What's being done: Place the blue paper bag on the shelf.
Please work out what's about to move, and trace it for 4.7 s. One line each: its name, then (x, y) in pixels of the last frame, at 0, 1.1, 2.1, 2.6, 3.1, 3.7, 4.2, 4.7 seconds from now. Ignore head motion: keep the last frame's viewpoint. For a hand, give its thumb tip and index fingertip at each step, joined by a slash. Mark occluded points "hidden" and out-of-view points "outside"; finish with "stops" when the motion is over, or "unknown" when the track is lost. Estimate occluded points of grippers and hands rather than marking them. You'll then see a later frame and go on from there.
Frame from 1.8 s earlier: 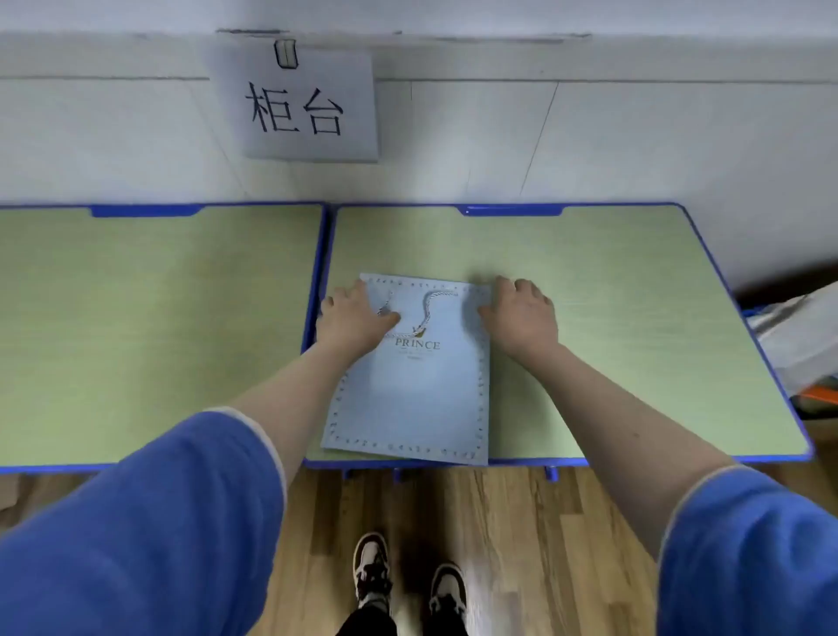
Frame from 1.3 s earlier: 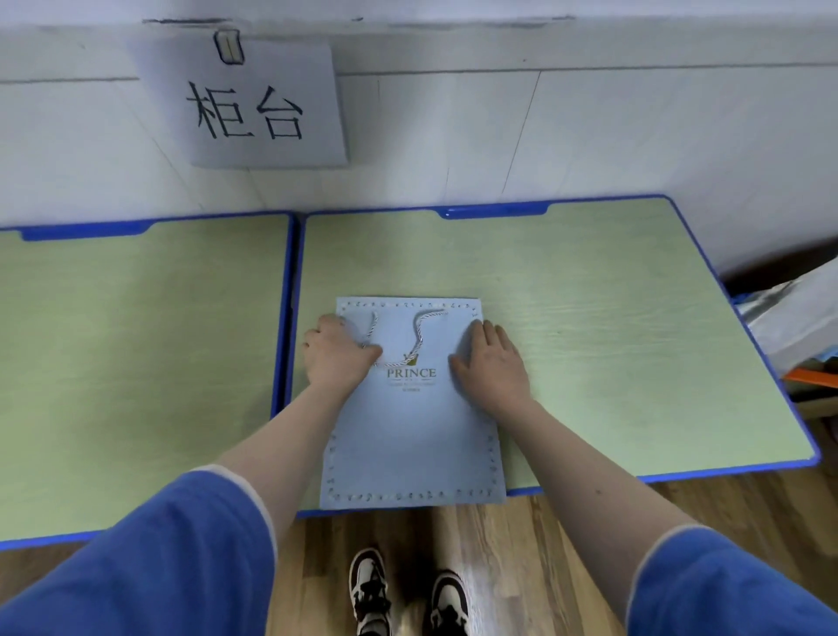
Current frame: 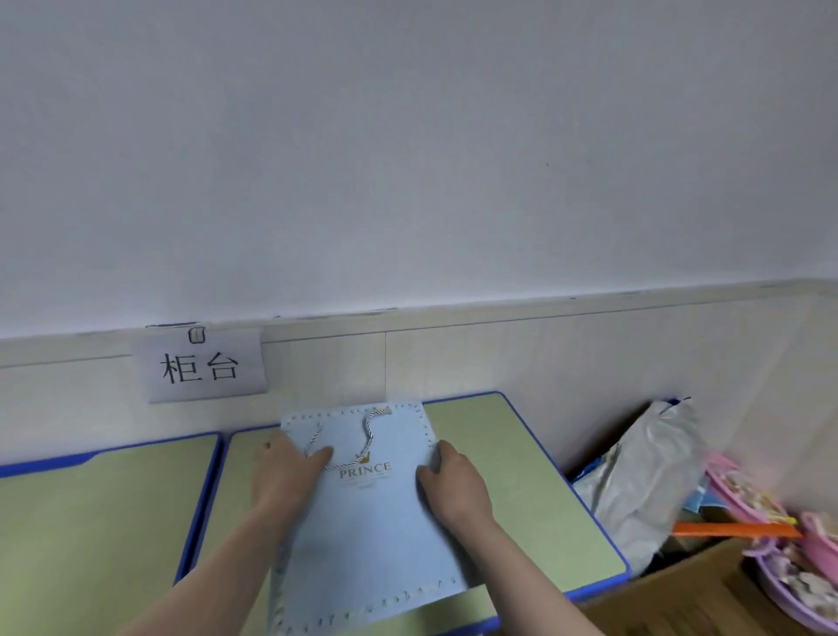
light blue PRINCE paper bag: (367, 509) outside hidden hidden hidden hidden hidden hidden
left hand: (332, 446)/(299, 440) (518, 556)/(482, 527) unknown
right hand: (426, 465)/(433, 464) outside unknown

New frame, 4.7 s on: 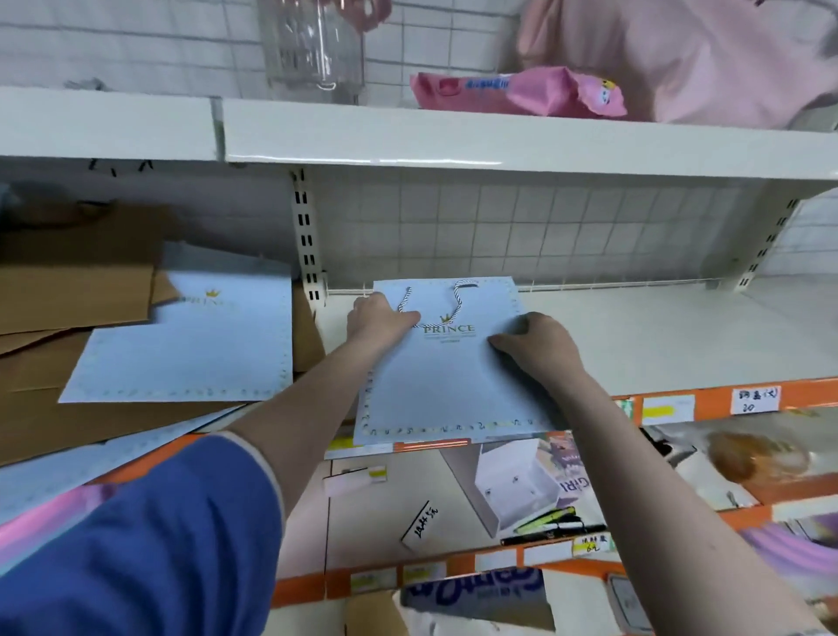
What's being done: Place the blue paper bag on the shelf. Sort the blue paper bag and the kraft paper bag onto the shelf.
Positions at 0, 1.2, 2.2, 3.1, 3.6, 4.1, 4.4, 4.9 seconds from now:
light blue PRINCE paper bag: (449, 357) (422, 347) (417, 345) (423, 330) stops
left hand: (414, 313)/(387, 313) (396, 313)/(377, 319) (390, 308)/(366, 302) (145, 369)/(84, 340) outside outside outside outside
right hand: (497, 336)/(512, 336) (468, 332)/(475, 327) (455, 321)/(470, 317) (295, 350)/(316, 330) (10, 388)/(69, 347) outside outside outside

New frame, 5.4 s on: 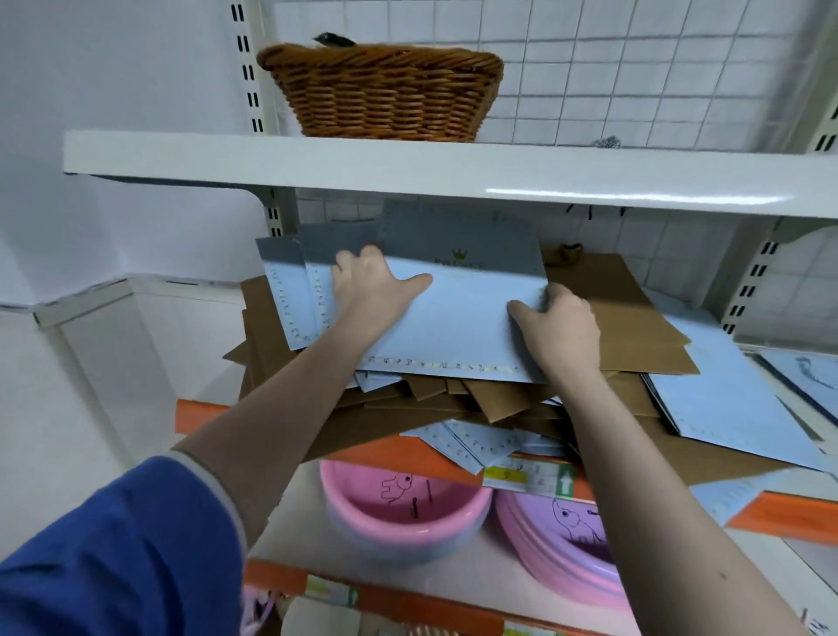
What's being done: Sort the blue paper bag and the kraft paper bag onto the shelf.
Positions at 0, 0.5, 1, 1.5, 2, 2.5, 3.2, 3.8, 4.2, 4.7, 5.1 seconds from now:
light blue PRINCE paper bag: (458, 295) (497, 353) (823, 442) outside outside outside outside outside stops
left hand: (427, 270)/(378, 261) (465, 314)/(423, 292) (787, 386)/(708, 354) outside outside outside outside outside outside outside outside
right hand: (518, 297)/(536, 297) (575, 359)/(596, 362) outside outside outside outside outside outside outside outside outside

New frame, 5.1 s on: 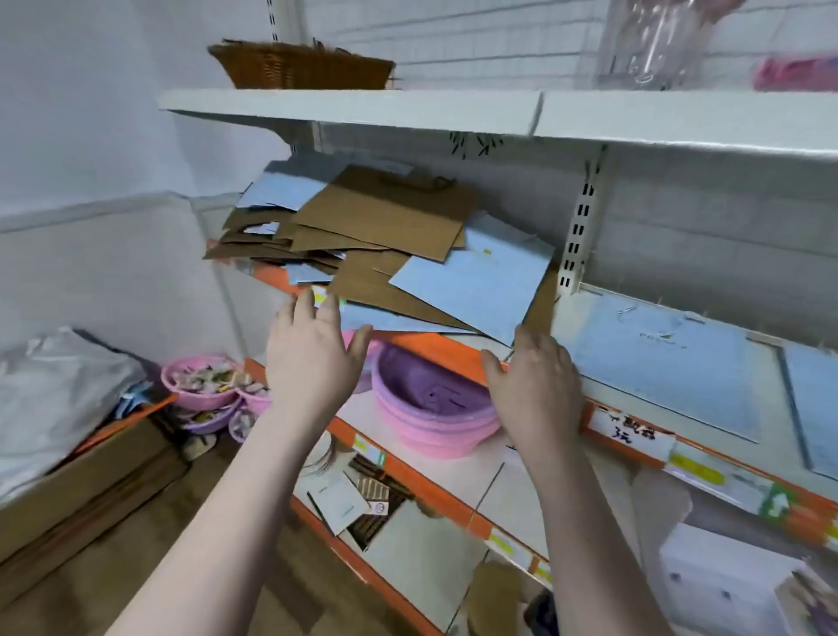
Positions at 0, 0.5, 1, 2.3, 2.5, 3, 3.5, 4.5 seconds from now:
brown kraft paper bag: (386, 212) (386, 212) (386, 212) (395, 225) (416, 238) (538, 359) outside outside
left hand: (365, 319)/(325, 292) (320, 239)/(292, 220) (348, 205)/(325, 188) (334, 202)/(319, 199) (349, 208)/(332, 207) (444, 307)/(410, 279) outside outside
right hand: (490, 346)/(521, 329) (424, 264)/(453, 252) (422, 228)/(450, 228) (464, 231)/(486, 228) (488, 247)/(519, 245) (675, 414)/(741, 410) outside outside

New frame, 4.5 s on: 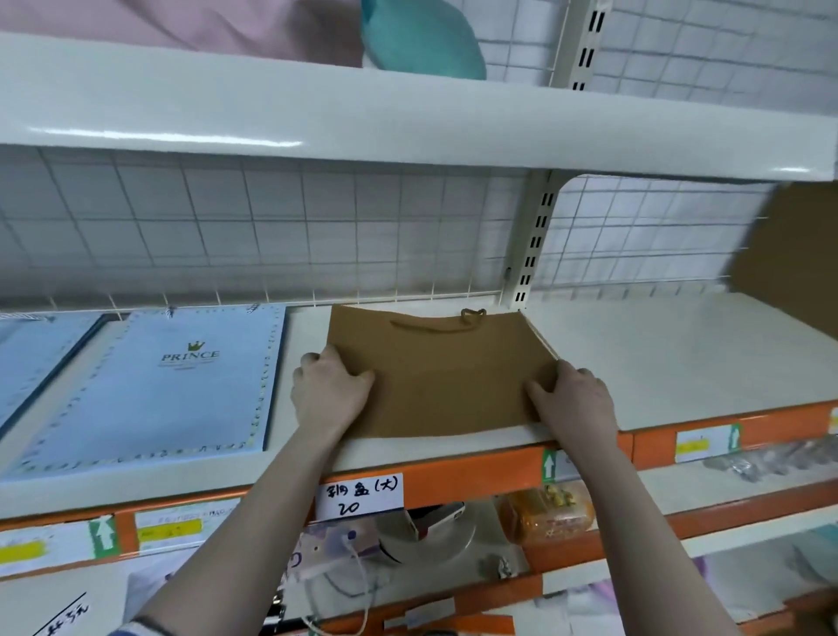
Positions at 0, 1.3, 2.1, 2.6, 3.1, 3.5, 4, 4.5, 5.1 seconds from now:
brown kraft paper bag: (443, 371) (436, 345) stops
left hand: (367, 368)/(337, 360) (300, 401)/(248, 372) unknown
right hand: (532, 378)/(554, 380) (444, 380)/(454, 346) outside outside outside outside outside outside outside

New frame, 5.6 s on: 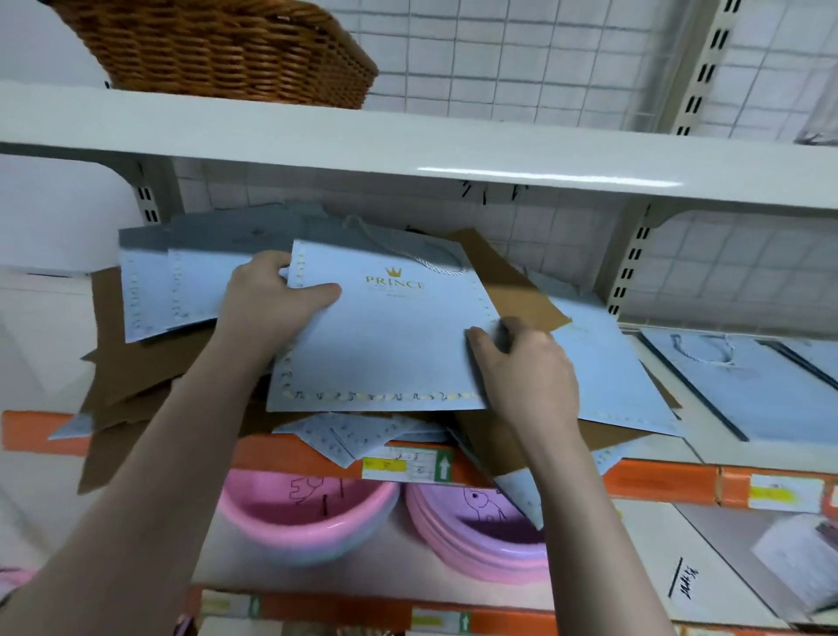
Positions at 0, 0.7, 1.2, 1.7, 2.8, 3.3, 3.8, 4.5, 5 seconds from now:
light blue PRINCE paper bag: (388, 319) outside (812, 400) (755, 387) (762, 386) (762, 386) (762, 386) hidden hidden
left hand: (337, 278)/(318, 266) (793, 393)/(799, 405) (768, 366)/(736, 363) (724, 369)/(710, 374) (766, 374)/(714, 344) (748, 464)/(700, 449) (603, 513)/(527, 482) (282, 368)/(201, 342) (227, 285)/(172, 269)
right hand: (477, 321)/(497, 342) outside outside outside outside (814, 433)/(810, 412) (713, 448)/(696, 399) (429, 317)/(443, 299) (339, 271)/(364, 267)

